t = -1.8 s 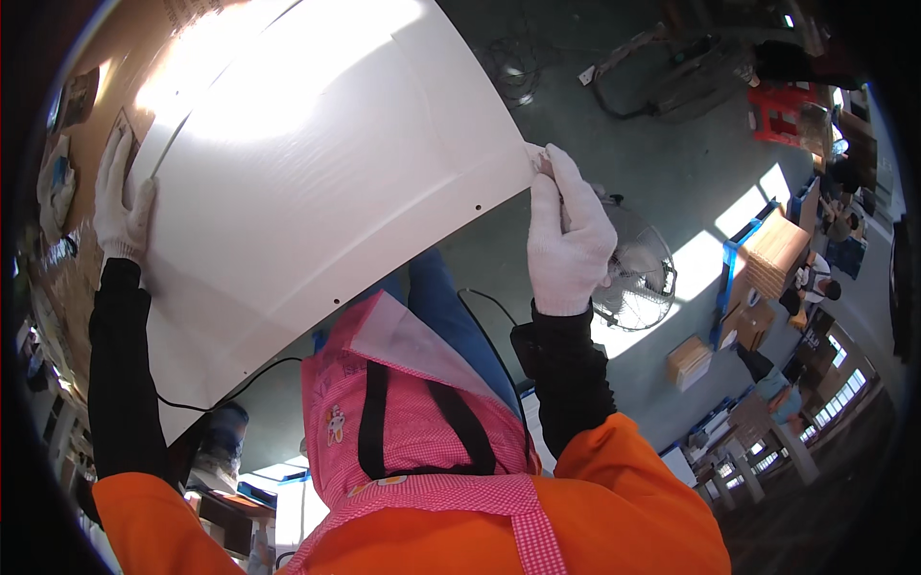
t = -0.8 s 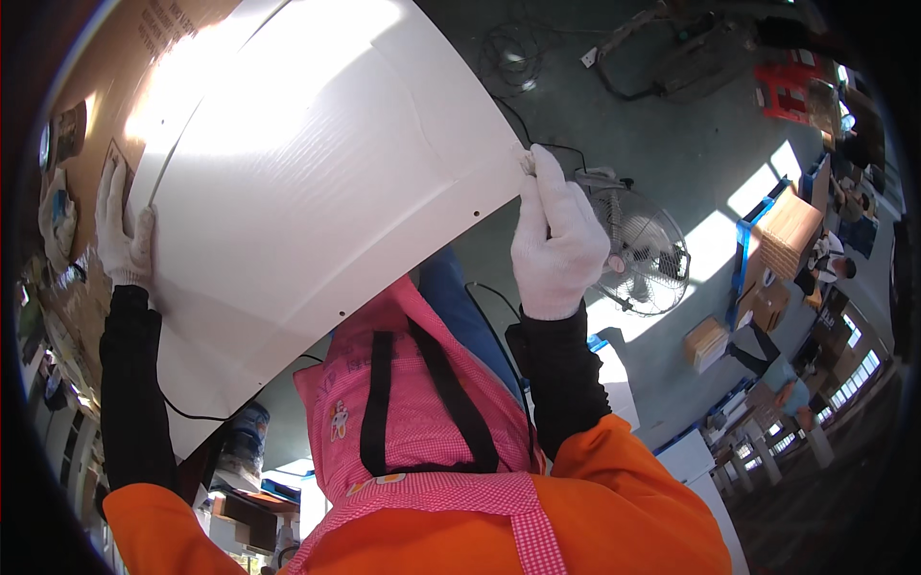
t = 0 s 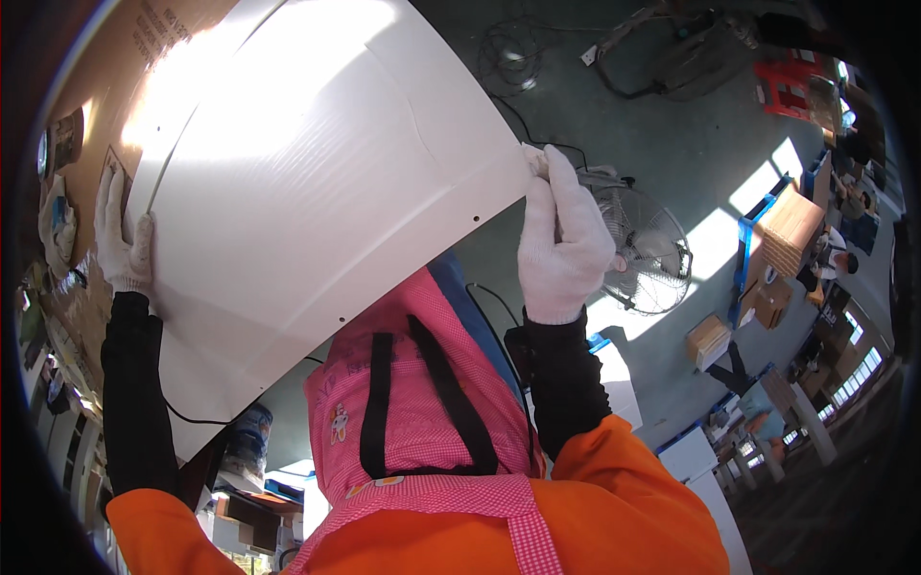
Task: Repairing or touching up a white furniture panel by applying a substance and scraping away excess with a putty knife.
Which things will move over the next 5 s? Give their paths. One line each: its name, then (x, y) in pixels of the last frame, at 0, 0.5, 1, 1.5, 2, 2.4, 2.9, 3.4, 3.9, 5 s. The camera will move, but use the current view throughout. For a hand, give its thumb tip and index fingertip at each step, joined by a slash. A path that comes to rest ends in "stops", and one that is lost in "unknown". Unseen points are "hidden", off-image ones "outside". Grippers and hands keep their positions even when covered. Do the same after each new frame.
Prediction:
small metal putty blade: (538, 164) (519, 168) (502, 177) (482, 192) (462, 199) (479, 191) (500, 162) (496, 164) (437, 211) (304, 340)
right hand: (533, 177)/(548, 147) (524, 191)/(528, 156) (506, 200)/(509, 158) (488, 217)/(486, 175) (475, 225)/(468, 182) (477, 220)/(473, 177) (510, 186)/(508, 149) (507, 195)/(504, 147) (456, 235)/(446, 194) (315, 349)/(304, 325)

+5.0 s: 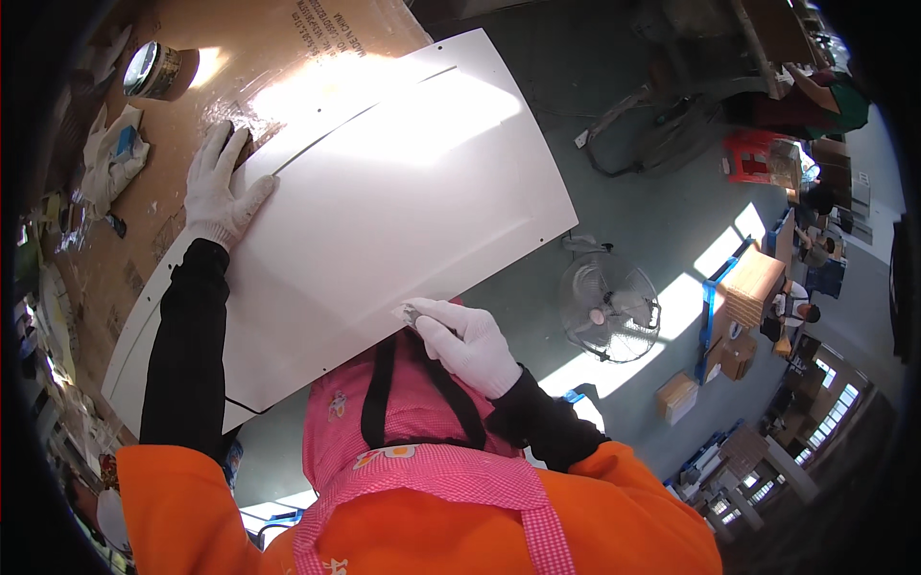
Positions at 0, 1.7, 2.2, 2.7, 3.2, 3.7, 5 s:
small metal putty blade: (410, 313) (254, 314) (193, 373) (170, 423) (157, 411) (116, 379) (131, 427)
clear plastic bottle with white cap: hidden (110, 434) (110, 434) (110, 434) (103, 419) (93, 412) (86, 424)
left hand: (267, 178)/(241, 127) (268, 360)/(247, 319) (189, 408)/(165, 388) (171, 453)/(149, 443) (120, 395)/(113, 392) (113, 389)/(104, 391) (134, 437)/(135, 424)
right hand: (424, 318)/(408, 303) (248, 318)/(263, 327) (188, 377)/(199, 370) (168, 431)/(174, 419) (153, 416)/(160, 405) (114, 386)/(126, 380) (133, 435)/(135, 428)

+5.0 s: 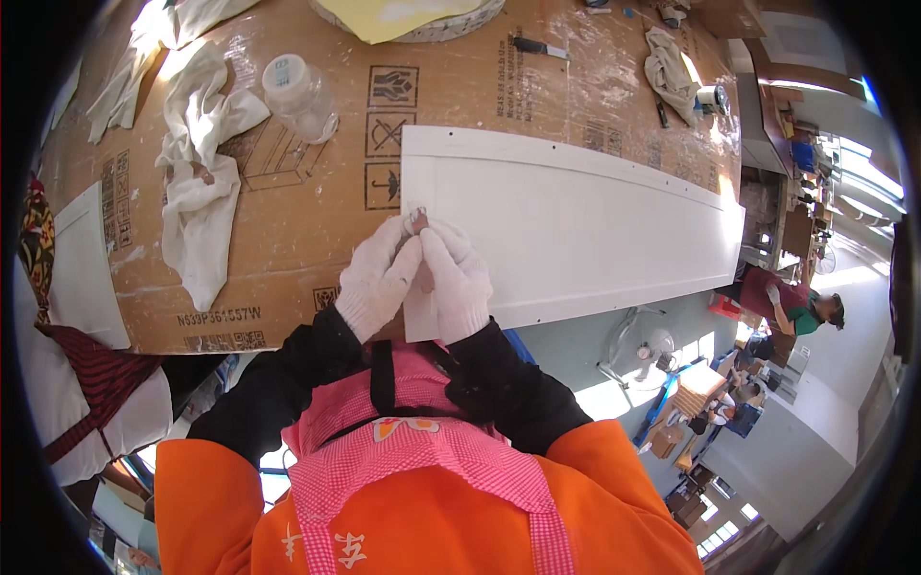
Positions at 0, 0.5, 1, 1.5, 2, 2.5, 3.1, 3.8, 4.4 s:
small metal putty blade: (417, 221) (408, 194) (414, 187) (429, 207) (428, 195) (430, 196) (433, 198) (424, 195) (419, 205)
black-handled putty knife: (537, 47) (528, 49) (530, 84) (480, 190) (465, 187) (436, 184) (442, 171) stops
left hand: (418, 240)/(421, 224) (404, 208)/(415, 213) (413, 192)/(422, 193) (427, 215)/(435, 217) (424, 197)/(439, 206) (428, 201)/(443, 206) (431, 208)/(442, 209) (422, 199)/(435, 209) (427, 213)/(432, 217)
right hand: (426, 237)/(416, 228) (534, 48)/(543, 63) (532, 93)/(526, 93) (470, 218)/(474, 203) (475, 217)/(448, 184) (471, 218)/(442, 181) (464, 211)/(439, 169) stops

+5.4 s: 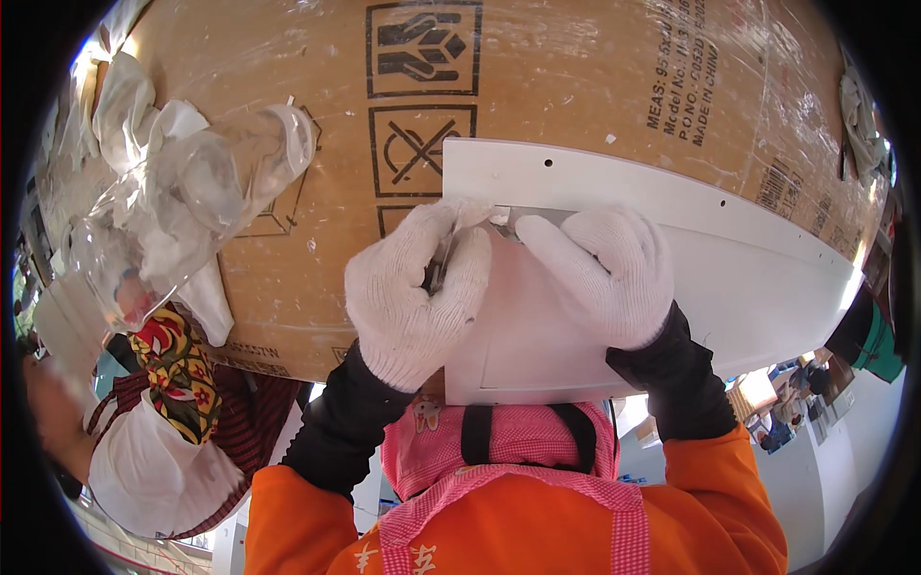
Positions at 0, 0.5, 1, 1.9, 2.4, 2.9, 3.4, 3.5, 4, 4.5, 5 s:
small metal putty blade: (439, 266) (427, 264) (356, 289) (463, 264) (464, 252) (415, 249) (334, 280) (305, 296) (309, 273) (374, 261) (377, 263)
black-handled putty knife: (521, 218) (510, 209) (541, 223) (526, 216) (524, 238) (523, 217) (538, 201) (546, 197) (562, 215) (529, 214) (521, 201)
left hand: (468, 236)/(468, 208) (456, 233)/(447, 189) (380, 268)/(377, 236) (448, 272)/(480, 217) (453, 259)/(484, 210) (437, 215)/(451, 194) (363, 240)/(367, 212) (316, 259)/(323, 234) (315, 246)/(316, 231) (363, 256)/(371, 230) (364, 255)/(372, 231)
right hand: (565, 266)/(521, 226) (566, 258)/(528, 216) (573, 235)/(565, 213) (565, 262)/(543, 217) (579, 281)/(548, 240) (554, 257)/(542, 222) (566, 206)/(566, 197) (574, 203)/(577, 200) (557, 256)/(545, 198) (525, 246)/(535, 193) (520, 242)/(530, 191)

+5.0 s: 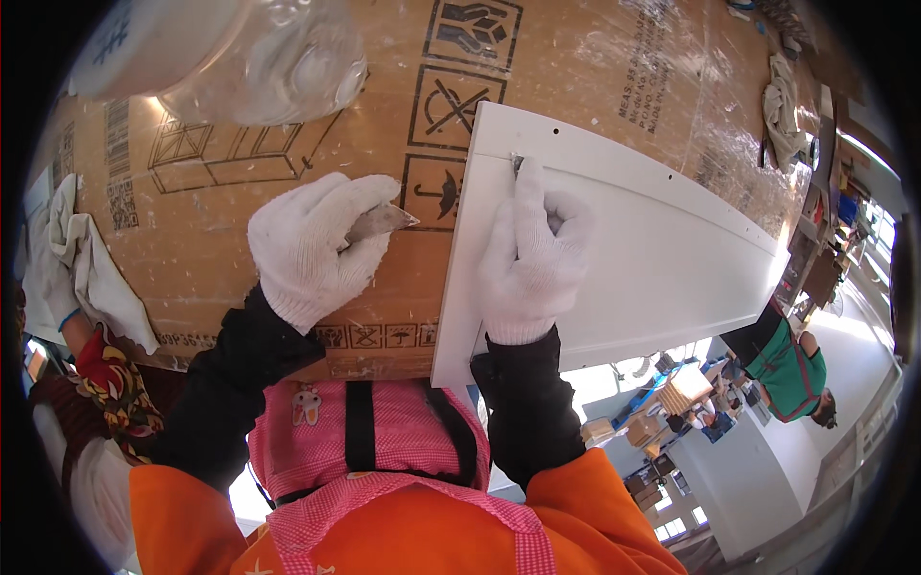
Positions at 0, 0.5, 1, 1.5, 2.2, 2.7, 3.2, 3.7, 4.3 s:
black-handled putty knife: (518, 168) (511, 167) (520, 179) (526, 178) (503, 167) (516, 186) (518, 167) (508, 168) (496, 163)
right hand: (512, 207)/(530, 157) (519, 225)/(526, 159) (533, 239)/(537, 176) (533, 216)/(539, 169) (502, 237)/(518, 166) (526, 240)/(529, 181) (519, 228)/(525, 168) (500, 244)/(517, 181) (505, 221)/(511, 162)

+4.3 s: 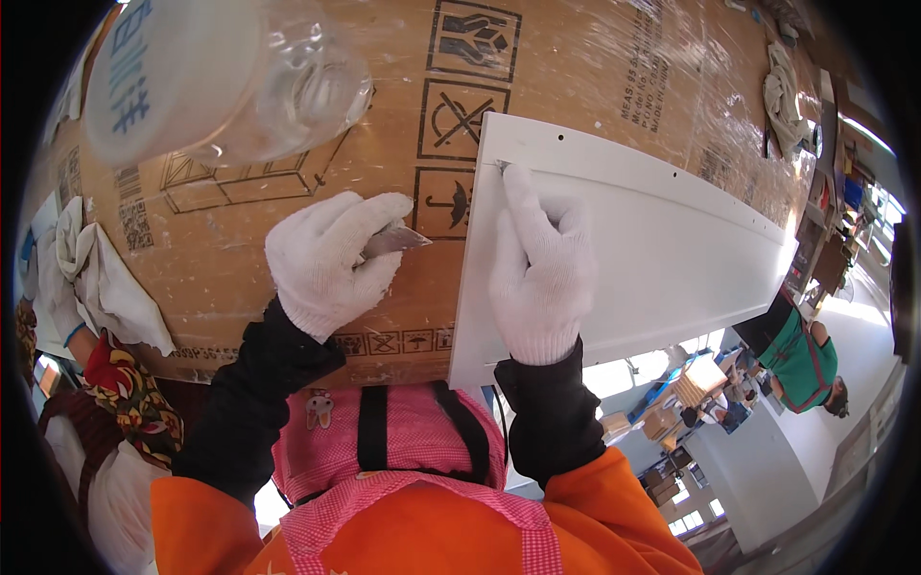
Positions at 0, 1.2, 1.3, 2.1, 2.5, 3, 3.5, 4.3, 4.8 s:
black-handled putty knife: (502, 170) (509, 165) (510, 167) (539, 215) (520, 168) (514, 177) (517, 173) (512, 212) (511, 211)
right hand: (514, 225)/(517, 168) (526, 227)/(521, 163) (524, 232)/(517, 167) (550, 250)/(542, 200) (535, 225)/(527, 169) (523, 243)/(520, 186) (528, 227)/(525, 172) (502, 234)/(499, 176) (527, 262)/(521, 205)

